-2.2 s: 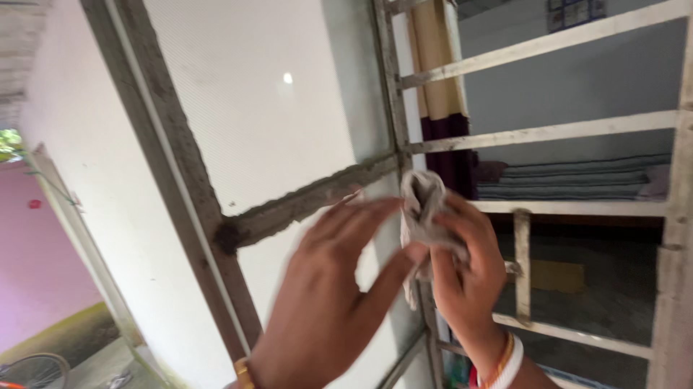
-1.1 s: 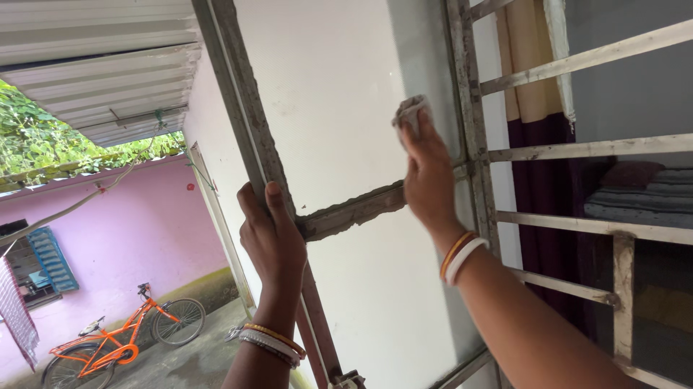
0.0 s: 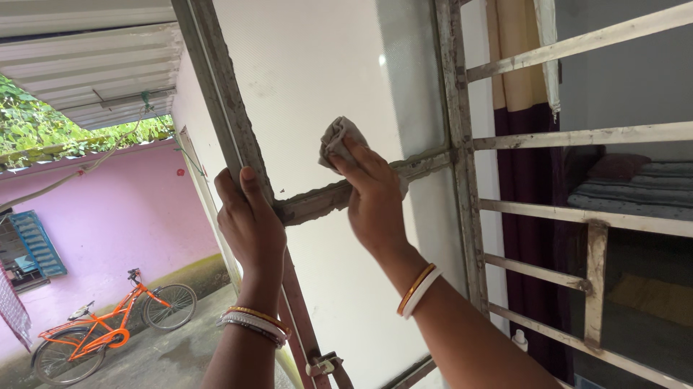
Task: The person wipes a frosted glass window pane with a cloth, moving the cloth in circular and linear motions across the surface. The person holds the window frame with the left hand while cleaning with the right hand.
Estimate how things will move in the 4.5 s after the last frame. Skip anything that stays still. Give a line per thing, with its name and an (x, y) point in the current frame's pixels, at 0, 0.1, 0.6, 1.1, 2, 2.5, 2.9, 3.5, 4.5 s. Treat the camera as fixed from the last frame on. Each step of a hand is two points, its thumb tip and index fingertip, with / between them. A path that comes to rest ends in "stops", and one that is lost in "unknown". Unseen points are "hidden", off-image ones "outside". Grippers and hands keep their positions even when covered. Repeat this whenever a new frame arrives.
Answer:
grey cleaning cloth: (343, 146) (321, 156) (340, 164) (361, 163) (380, 154) (384, 150) (388, 152) (420, 141) (408, 137)
right hand: (353, 172)/(329, 152) (334, 188)/(308, 168) (348, 197)/(327, 171) (370, 196)/(348, 168) (395, 185)/(372, 159) (402, 179)/(376, 158) (406, 186)/(382, 163) (438, 168)/(417, 144) (420, 168)/(399, 143)

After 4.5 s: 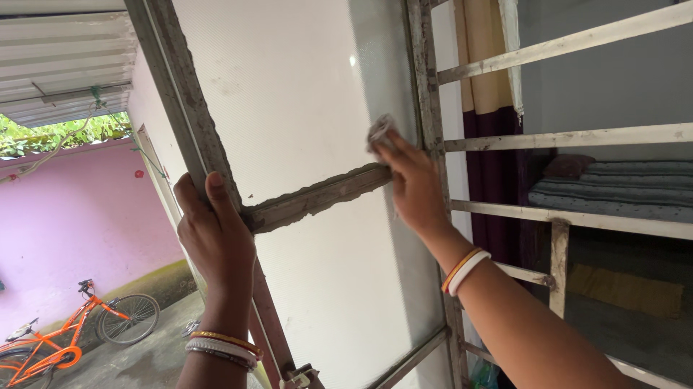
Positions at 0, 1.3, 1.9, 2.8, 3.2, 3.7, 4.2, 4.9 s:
grey cleaning cloth: (382, 136) (346, 132) (295, 143) (257, 165) (272, 154) (240, 135) (232, 123) (241, 140)
right hand: (395, 167)/(374, 142) (360, 163)/(336, 138) (320, 176)/(287, 149) (288, 198)/(247, 177) (302, 183)/(262, 169) (274, 154)/(233, 150) (269, 141)/(232, 144) (278, 154)/(240, 155)

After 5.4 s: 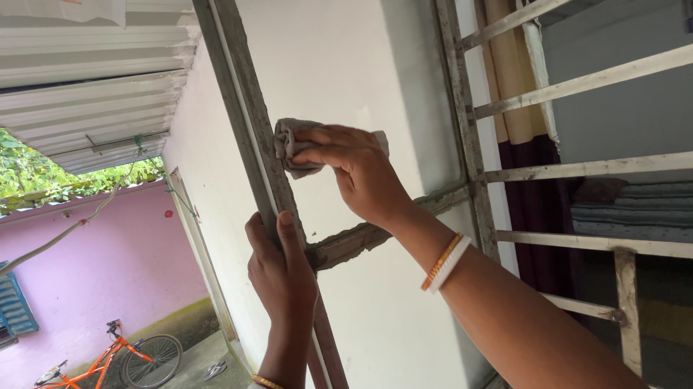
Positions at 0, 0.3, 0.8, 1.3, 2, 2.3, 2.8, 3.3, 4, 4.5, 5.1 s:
grey cleaning cloth: (302, 147) (340, 196) (306, 138) (336, 103) (332, 109) (387, 100) (391, 103) (393, 109) (404, 124) (357, 153) (371, 151)
left hand: (282, 215)/(274, 216) (257, 153)/(249, 158) (265, 134)/(259, 146) stops
right hand: (331, 157)/(298, 160) (366, 203)/(334, 208) (335, 155)/(296, 140) (349, 136)/(320, 100) (353, 146)/(322, 117) (396, 128)/(374, 97) (406, 130)/(380, 100) (407, 134)/(380, 106) (416, 153)/(395, 122) (375, 187)/(350, 156) (389, 184)/(368, 159)

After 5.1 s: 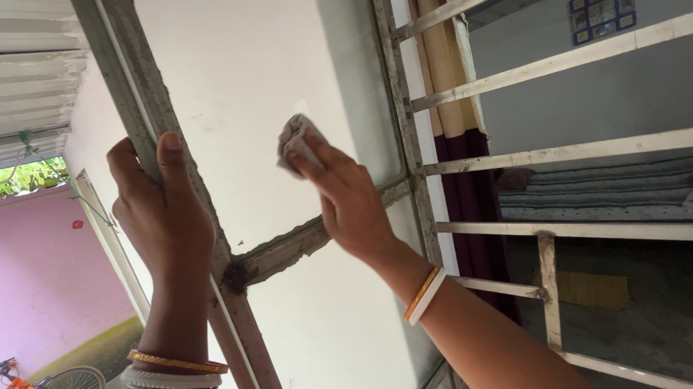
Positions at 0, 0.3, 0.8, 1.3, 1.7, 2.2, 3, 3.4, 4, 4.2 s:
grey cleaning cloth: (301, 145) (357, 117) (350, 122) (330, 136) (375, 125) (379, 124) (346, 150) (383, 151) (384, 155) (361, 159)
right hand: (324, 180)/(297, 154) (363, 145)/(349, 115) (362, 151)/(341, 123) (349, 165)/(323, 143) (376, 149)/(363, 117) (383, 148)/(371, 115) (360, 186)/(337, 154) (386, 172)/(374, 145) (396, 178)/(378, 154) (369, 182)/(350, 162)

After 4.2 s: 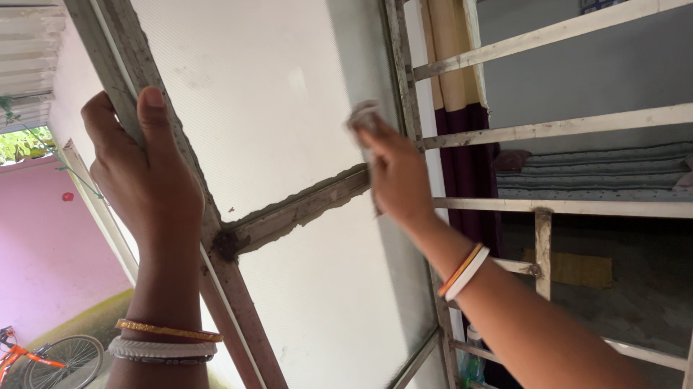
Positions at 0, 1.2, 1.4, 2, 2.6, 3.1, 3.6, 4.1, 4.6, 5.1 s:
grey cleaning cloth: (365, 125) (308, 120) (226, 127) (208, 84) (222, 46) (263, 35) (241, 11) outside outside outside
right hand: (372, 151)/(353, 129) (315, 158)/(295, 118) (253, 184)/(219, 138) (215, 150)/(193, 84) (209, 103)/(207, 35) (234, 71)/(251, 13) (227, 63)/outside (192, 56)/outside (152, 48)/outside (170, 37)/outside

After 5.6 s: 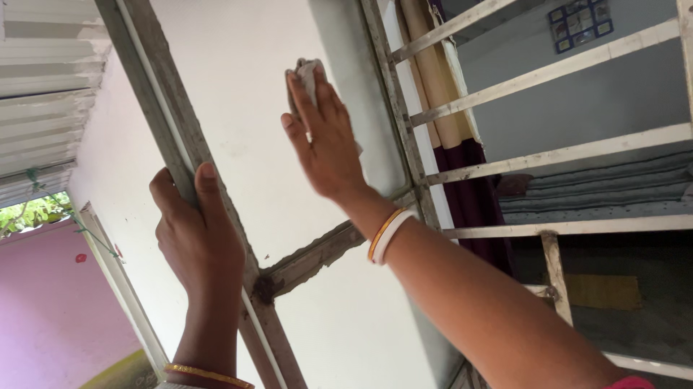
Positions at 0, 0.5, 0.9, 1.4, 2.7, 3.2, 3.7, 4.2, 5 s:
grey cleaning cloth: (306, 89) (218, 134) (245, 150) (236, 108) (193, 52) (191, 21) (224, 6) (232, 2) (197, 2)
left hand: (204, 166)/(193, 178) (251, 185)/(222, 138) (290, 187)/(249, 131) (264, 152)/(231, 79) (225, 100)/(172, 26) (225, 71)/outside (246, 55)/outside (264, 54)/outside (235, 47)/outside
right hand: (284, 118)/(291, 70) (234, 179)/(231, 120) (367, 182)/(382, 146) (370, 189)/(379, 151) stops

